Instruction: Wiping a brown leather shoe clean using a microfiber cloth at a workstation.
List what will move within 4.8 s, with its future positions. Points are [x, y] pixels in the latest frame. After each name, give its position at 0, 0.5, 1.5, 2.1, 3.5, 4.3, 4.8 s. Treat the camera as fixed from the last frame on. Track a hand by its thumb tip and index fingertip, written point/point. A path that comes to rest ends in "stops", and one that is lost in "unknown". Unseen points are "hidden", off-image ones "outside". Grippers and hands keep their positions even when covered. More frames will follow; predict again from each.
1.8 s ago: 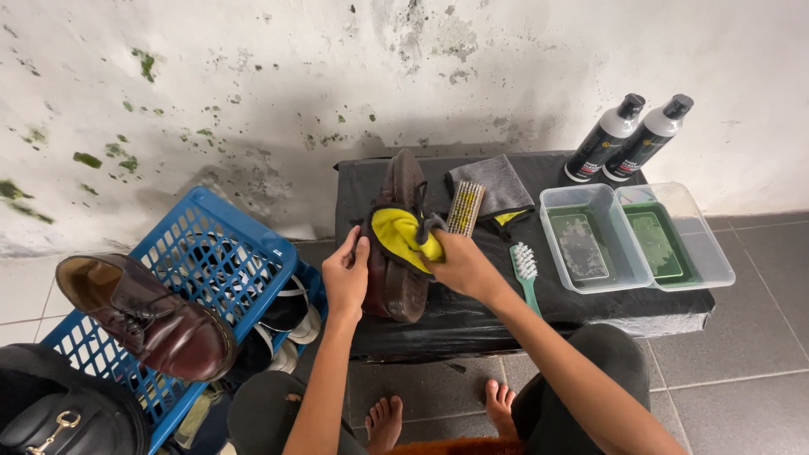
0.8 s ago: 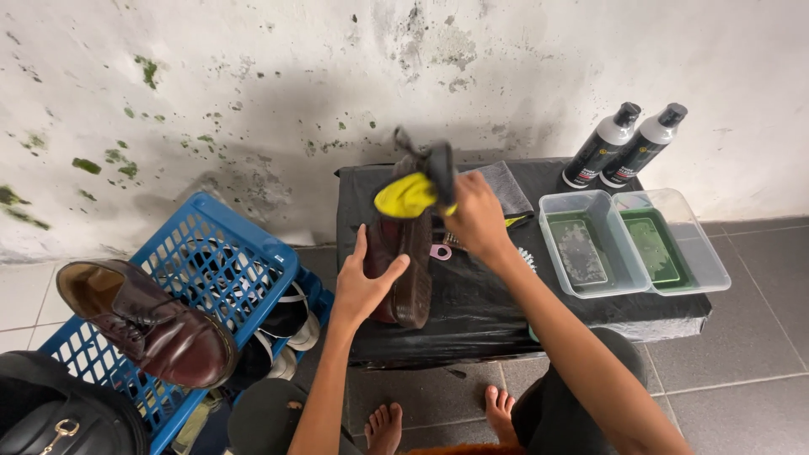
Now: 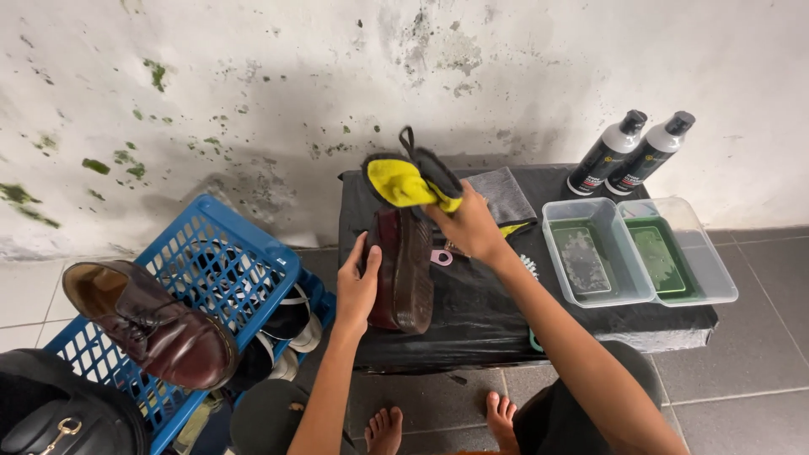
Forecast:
brown leather lace-up shoe: [403, 250] [403, 246] [401, 243] [403, 246] [394, 256] [394, 263] [399, 266]
yellow microfiber cloth with gray backing: [412, 179] [416, 165] [438, 190] [441, 193] [423, 197] stops
gray folded microfiber cloth: [503, 198] [503, 198] [503, 198] [503, 198] [486, 193] [491, 187] [502, 179]
left hand: [378, 245]/[365, 233] [378, 246]/[363, 232] [352, 268]/[354, 246] [369, 250]/[374, 219] [347, 249]/[368, 226] [354, 253]/[376, 232] [352, 258]/[382, 235]
right hand: [423, 210]/[431, 197] [426, 194]/[431, 187] [438, 211]/[439, 213] [440, 212]/[440, 211] [488, 231]/[493, 193] [499, 180]/[511, 179] [507, 168]/[518, 168]

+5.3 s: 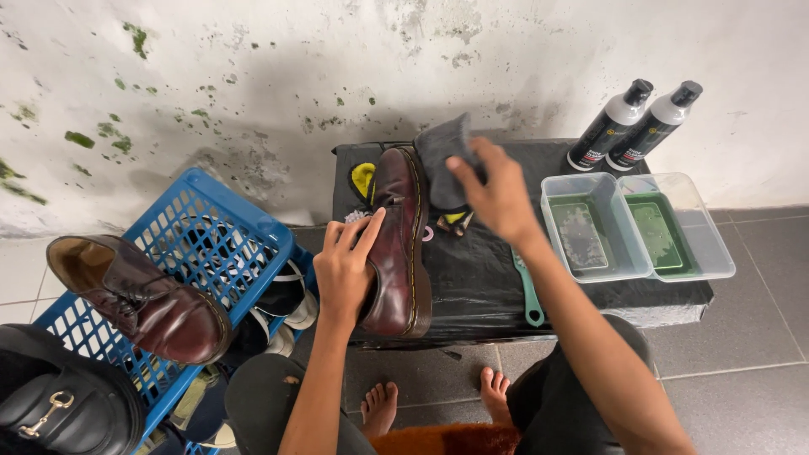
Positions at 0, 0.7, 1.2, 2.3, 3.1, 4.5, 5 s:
gray folded microfiber cloth: [446, 164] [414, 179] [415, 238] [418, 195] [439, 204] [423, 204] [422, 201]
left hand: [348, 237]/[383, 211] [371, 240]/[381, 204] [372, 238]/[377, 198] [370, 236]/[381, 198] [363, 239]/[385, 197] [356, 235]/[383, 198] [357, 235]/[383, 199]
right hand: [453, 163]/[461, 158] [423, 210]/[413, 195] [440, 277]/[411, 256] [442, 228]/[417, 210] [445, 205]/[439, 195] [423, 227]/[427, 208] [420, 219]/[430, 224]

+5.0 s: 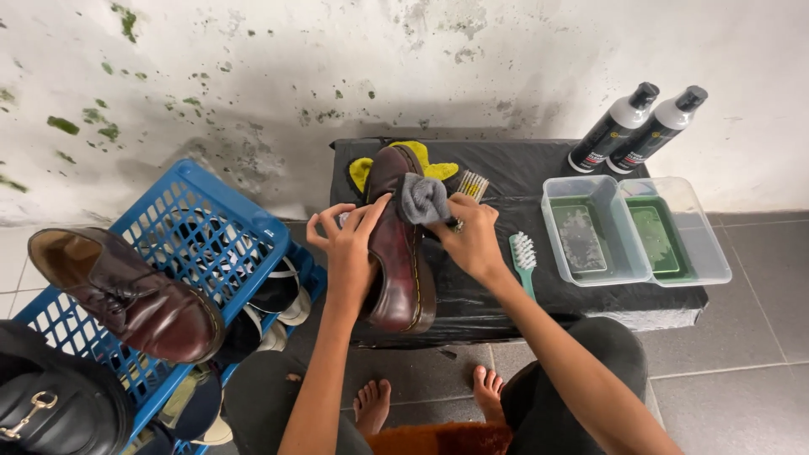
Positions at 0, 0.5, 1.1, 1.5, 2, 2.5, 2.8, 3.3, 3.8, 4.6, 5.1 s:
gray folded microfiber cloth: [425, 200] [428, 180] [424, 241] [422, 197] [418, 150] [426, 234] [432, 143] [425, 190] [423, 239] [424, 238] [428, 210]
left hand: [358, 232]/[386, 196] [362, 232]/[389, 196] [366, 233]/[384, 195] [366, 233]/[381, 196] [368, 235]/[385, 196] [374, 234]/[386, 196] [375, 238]/[386, 197] [381, 237]/[386, 198] [382, 236]/[387, 197] [385, 233]/[391, 197] [377, 235]/[391, 198]
right hand: [423, 218]/[433, 224] [435, 201]/[443, 204] [422, 266]/[427, 264] [419, 215]/[434, 224] [423, 162]/[423, 153] [443, 252]/[436, 242] [444, 160]/[440, 146] [445, 196]/[435, 202] [436, 250]/[434, 247] [438, 254]/[434, 254] [432, 231]/[442, 230]

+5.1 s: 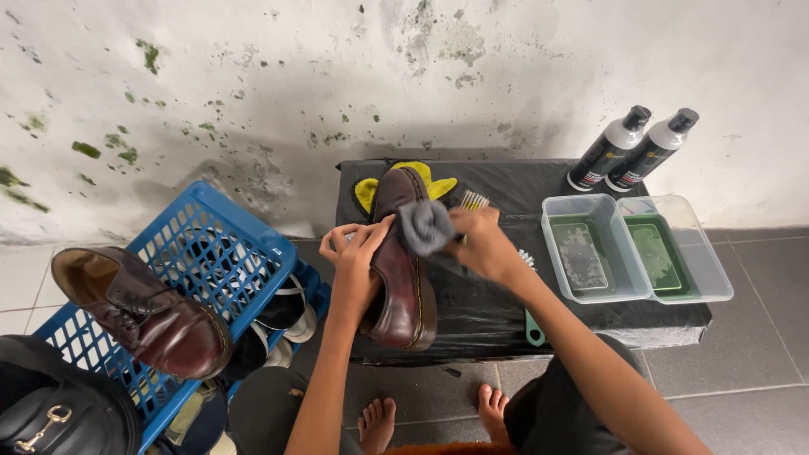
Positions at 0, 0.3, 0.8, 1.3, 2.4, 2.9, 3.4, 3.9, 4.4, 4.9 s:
gray folded microfiber cloth: [426, 227] [418, 241] [417, 257] [420, 187] [426, 171] [409, 167] [419, 204] [414, 274] [403, 173] [409, 237]
left hand: [378, 252]/[391, 217] [384, 252]/[390, 215] [382, 252]/[390, 215] [388, 255]/[390, 220] [391, 257]/[386, 221] [396, 256]/[390, 220] [394, 254]/[392, 222] [382, 255]/[379, 219] stops
right hand: [430, 247]/[440, 247] [435, 244]/[429, 235] [434, 269]/[433, 269] [438, 202]/[440, 191] [447, 183]/[440, 172] [433, 187]/[428, 172] [443, 229]/[442, 237] [445, 282]/[434, 291] [427, 190]/[420, 174] [430, 274]/[425, 275]

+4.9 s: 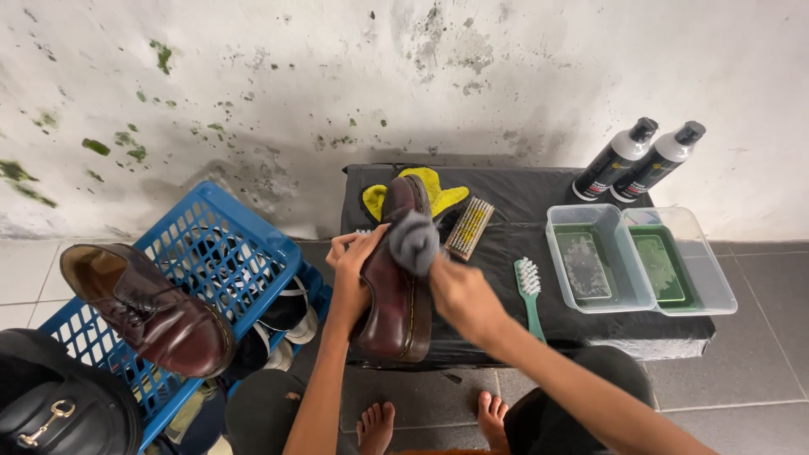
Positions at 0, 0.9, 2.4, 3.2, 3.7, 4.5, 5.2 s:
gray folded microfiber cloth: [413, 241] [413, 253] [400, 266] [403, 209] [401, 193] [410, 175] [416, 204]
right hand: [433, 279]/[428, 279] [440, 283]/[436, 292] [417, 291]/[407, 273] [426, 249]/[427, 252] [437, 217]/[426, 205] [426, 207]/[425, 196] [427, 244]/[416, 202]

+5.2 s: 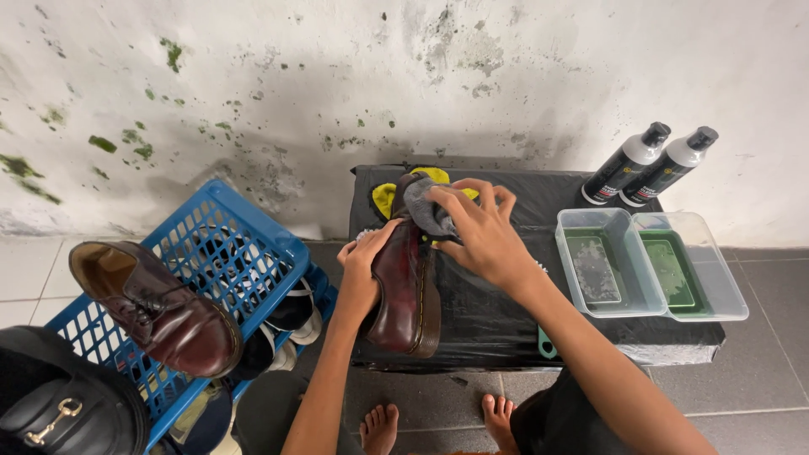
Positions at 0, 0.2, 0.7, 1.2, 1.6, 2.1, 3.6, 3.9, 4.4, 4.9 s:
brown leather lace-up shoe: [406, 268] [406, 267] [405, 266] [404, 269] [406, 277] [405, 285] [415, 280] stops
gray folded microfiber cloth: [430, 207] [435, 205] [428, 241] [431, 208] [445, 204] [438, 227] [420, 220] [426, 201] [425, 240] [431, 202]
left hand: [402, 260]/[398, 219] [402, 260]/[399, 219] [397, 260]/[392, 219] [400, 256]/[397, 220] [405, 265]/[403, 227] [386, 291]/[406, 236] [395, 239]/[391, 220] stops
right hand: [440, 247]/[431, 205] [442, 239]/[430, 195] [447, 250]/[430, 245] [449, 233]/[436, 213] [455, 232]/[452, 207] [446, 253]/[444, 232] [444, 243]/[418, 214] [424, 224]/[420, 190] [451, 252]/[426, 231] [427, 219]/[416, 188]

